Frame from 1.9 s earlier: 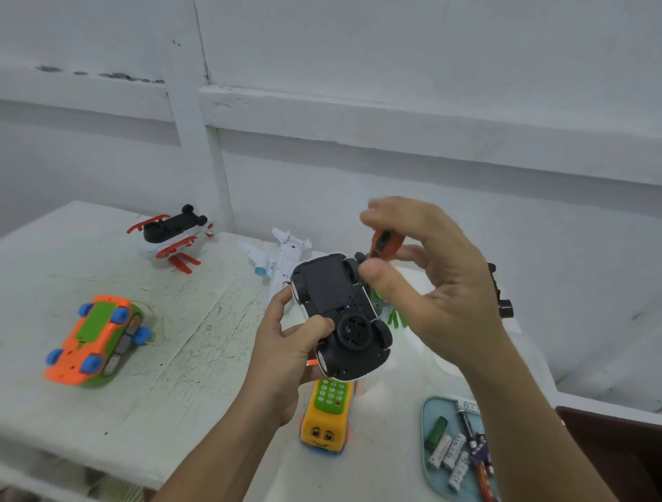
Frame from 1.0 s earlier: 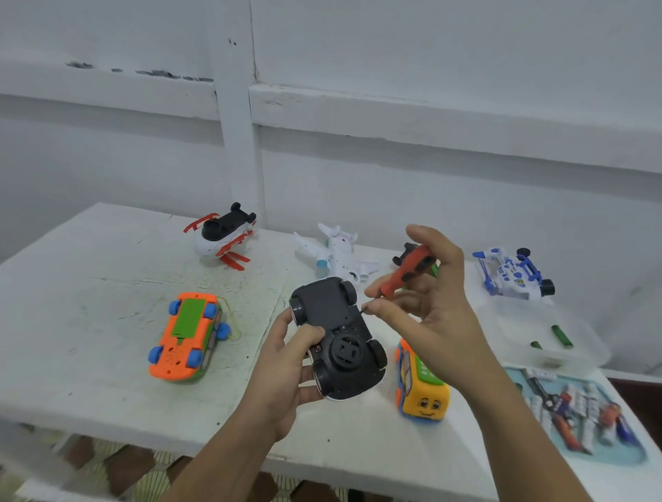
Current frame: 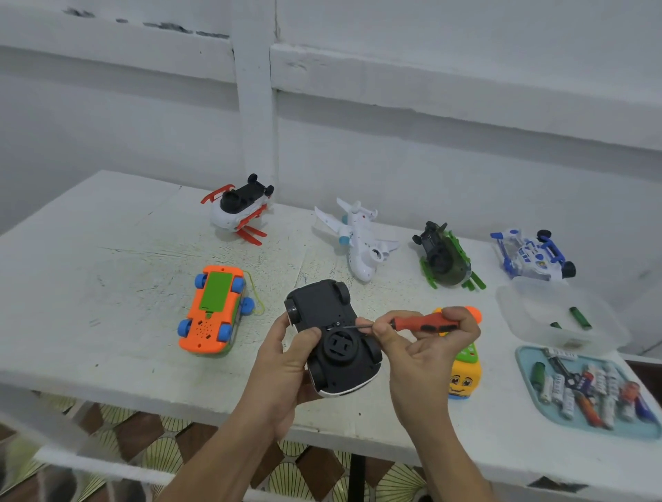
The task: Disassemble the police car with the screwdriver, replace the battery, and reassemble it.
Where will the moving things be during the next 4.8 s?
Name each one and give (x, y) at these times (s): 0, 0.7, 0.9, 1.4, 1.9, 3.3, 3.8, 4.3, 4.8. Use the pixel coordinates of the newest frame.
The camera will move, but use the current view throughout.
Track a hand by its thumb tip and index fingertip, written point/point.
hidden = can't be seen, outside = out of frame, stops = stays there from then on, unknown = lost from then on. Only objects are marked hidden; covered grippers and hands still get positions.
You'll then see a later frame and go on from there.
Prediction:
black and white toy police car: (333, 337) (345, 333) (347, 330) (351, 326) (355, 322) (358, 320) (358, 320) stops
red-handled screwdriver: (401, 324) (414, 329) (418, 329) (423, 323) (437, 287) (399, 268) (398, 268) (396, 260) (401, 256)
left hand: (319, 328)/(319, 310) (330, 321)/(334, 302) (332, 318)/(336, 301) (335, 317)/(338, 296) (339, 314)/(333, 285) (343, 313)/(335, 281) (345, 312)/(336, 280) (345, 308)/(338, 278) (342, 306)/(337, 279)
right hand: (379, 328)/(432, 312) (391, 322)/(453, 325) (394, 321)/(459, 325) (399, 320)/(465, 319) (413, 291)/(473, 255) (416, 264)/(401, 224) (396, 263)/(397, 226) (415, 254)/(401, 209) (408, 261)/(413, 214)

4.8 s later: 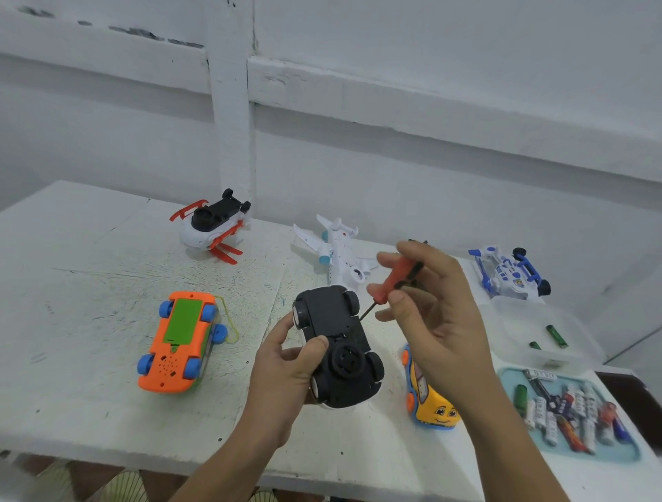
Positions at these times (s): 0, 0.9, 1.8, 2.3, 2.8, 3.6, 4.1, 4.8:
black and white toy police car: (337, 347) (334, 340) (330, 356) (300, 360) (305, 369) (557, 414) (624, 409) (584, 344)
red-handled screwdriver: (386, 290) (407, 326) (376, 310) (374, 319) (363, 349) outside outside (633, 285)
black battery cover: (328, 315) (328, 315) (328, 315) (343, 328) (345, 375) (340, 372) stops
left hand: (323, 337)/(317, 307) (320, 329)/(316, 306) (318, 345)/(312, 322) (289, 347)/(283, 330) (295, 358)/(285, 331) (542, 393)/(521, 350) (609, 390)/(595, 357) (579, 321)/(577, 309)
right hand: (393, 294)/(399, 247) (401, 322)/(409, 315) (358, 314)/(380, 334) (354, 324)/(370, 340) (354, 349)/(365, 362) outside/(634, 339) outside (613, 281)/(609, 288)

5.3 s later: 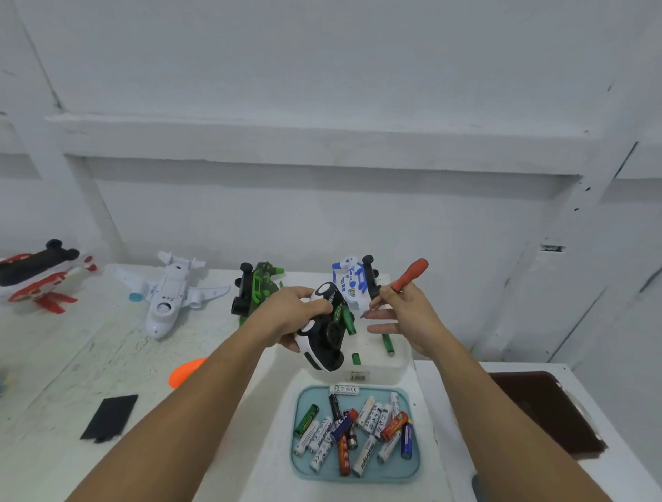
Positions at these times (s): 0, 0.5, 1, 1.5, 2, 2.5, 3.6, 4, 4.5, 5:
red-handled screwdriver: (396, 287) (380, 311) (370, 330) (393, 326) (368, 308) (394, 291) (373, 285) (355, 310) (386, 310) (395, 297)
green battery: (338, 313) (338, 313) (338, 313) (338, 313) (345, 309) (368, 358) stops
black battery with white lettering: (326, 307) (326, 307) (326, 307) (326, 307) (326, 307) (326, 307) (326, 307) (326, 307) (339, 306) hidden
left hand: (331, 305)/(321, 296) (324, 305)/(323, 293) (322, 305)/(320, 293) (322, 306)/(318, 295) (331, 302)/(325, 294) (325, 300)/(327, 299) (311, 290)/(325, 298) (316, 289)/(327, 295) (317, 293)/(326, 303) (326, 291)/(322, 291)
right hand: (381, 286)/(376, 288) (359, 309)/(359, 312) (352, 324)/(348, 320) (378, 318)/(377, 322) (356, 305)/(356, 305) (380, 286)/(377, 287) (355, 282)/(355, 288) (338, 305)/(335, 304) (371, 302)/(371, 307) (379, 293)/(372, 299)

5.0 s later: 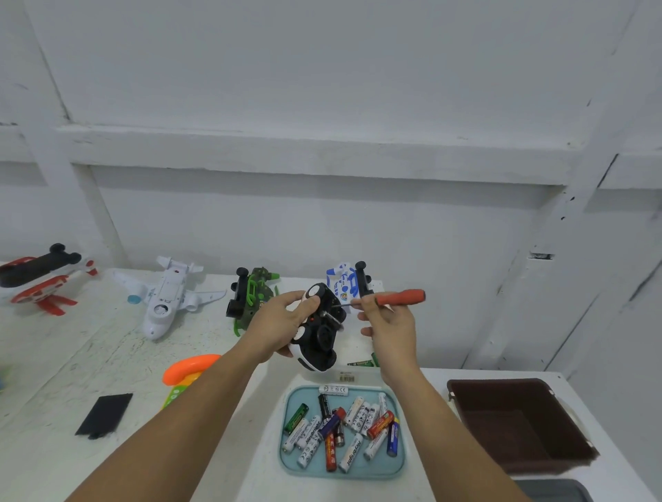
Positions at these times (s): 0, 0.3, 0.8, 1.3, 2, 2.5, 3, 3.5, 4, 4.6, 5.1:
black and white toy police car: (318, 327) (316, 327) (277, 315) (199, 354) (184, 445) (207, 487) outside outside outside outside outside
red-handled screwdriver: (383, 299) (373, 306) (342, 333) (254, 428) hidden hidden (208, 414) stops
black battery with white lettering: (324, 407) (324, 407) (324, 407) (324, 407) hidden hidden (212, 426) (141, 485) outside outside outside
green battery: (296, 418) (296, 418) (296, 418) (296, 418) (296, 418) (296, 418) (296, 418) (296, 418) (296, 418) (280, 425) (176, 460)
left hand: (316, 293)/(313, 294) (313, 292)/(313, 296) (255, 292)/(269, 290) (165, 340)/(187, 327) (147, 430)/(182, 395) (171, 469)/(198, 421) (184, 488)/(201, 439) (188, 494)/(209, 437) (184, 496)/(208, 445) (177, 496)/(200, 447) (183, 487)/(205, 442)
right hand: (367, 294)/(360, 300) (362, 302)/(360, 304) (329, 346)/(333, 353) (251, 441)/(256, 443) (315, 401)/(319, 405) (316, 397)/(324, 403) (253, 424)/(245, 410) (187, 482)/(198, 464) (199, 479)/(178, 479) (290, 402)/(296, 401) (206, 432)/(216, 421)

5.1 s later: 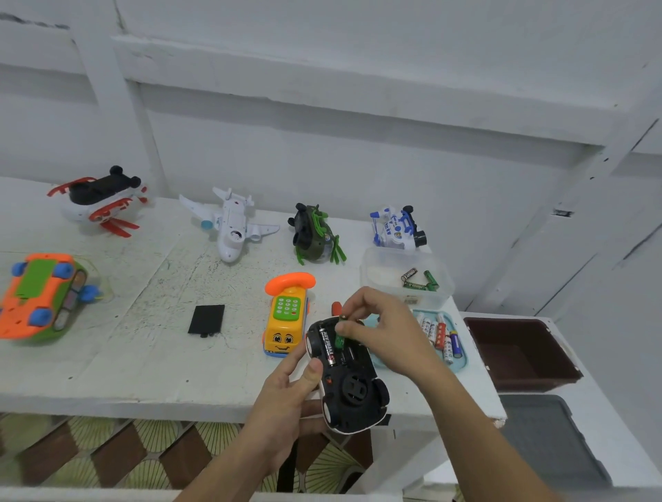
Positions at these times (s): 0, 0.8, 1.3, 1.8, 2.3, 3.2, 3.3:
black and white toy police car: (346, 375) (353, 370) (353, 367) (355, 369) (351, 364) (341, 351) (319, 344)
black battery with white lettering: hidden hidden hidden (408, 309) (359, 329) (341, 316) (318, 309)
left hand: (324, 361)/(320, 336) (327, 356)/(322, 333) (330, 355)/(324, 333) (331, 357)/(326, 335) (334, 351)/(325, 327) (319, 339)/(314, 312) (293, 333)/(293, 307)
right hand: (335, 323)/(343, 316) (347, 315)/(350, 305) (415, 327)/(406, 327) (410, 306)/(399, 304) (354, 331)/(358, 331) (360, 317)/(343, 313) (343, 307)/(325, 307)

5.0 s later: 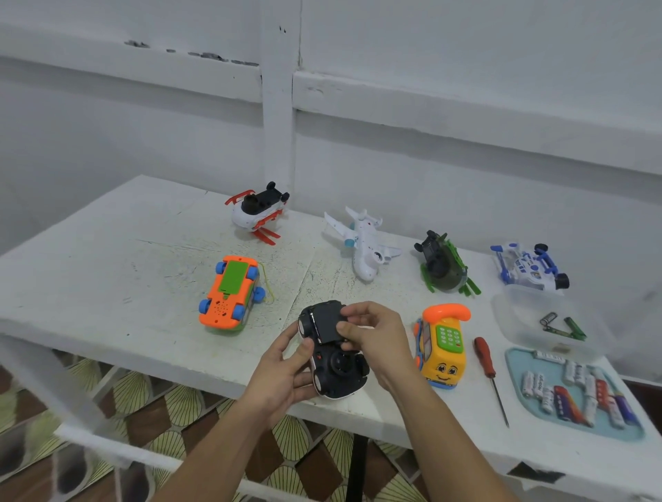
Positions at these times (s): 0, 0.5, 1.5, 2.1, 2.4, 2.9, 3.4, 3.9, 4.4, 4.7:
black and white toy police car: (333, 350) (333, 349) (334, 348) (334, 348) (337, 350) (350, 342) stops
red-handled screwdriver: (490, 375) (490, 375) (490, 375) (490, 375) (490, 375) (490, 375) (503, 372) (409, 314) stops
black battery cover: (327, 322) (327, 322) (327, 321) (326, 321) (330, 322) (345, 316) stops
left hand: (315, 341)/(309, 320) (314, 339)/(308, 319) (317, 338)/(308, 319) (318, 336)/(309, 318) (329, 340)/(317, 316) (340, 335)/(329, 311) stops
right hand: (338, 327)/(340, 316) (335, 324)/(335, 314) (334, 322)/(337, 312) (331, 321)/(341, 320) (335, 323)/(345, 324) (487, 311)/(487, 303) (495, 353)/(503, 361) (402, 311)/(410, 305) stops

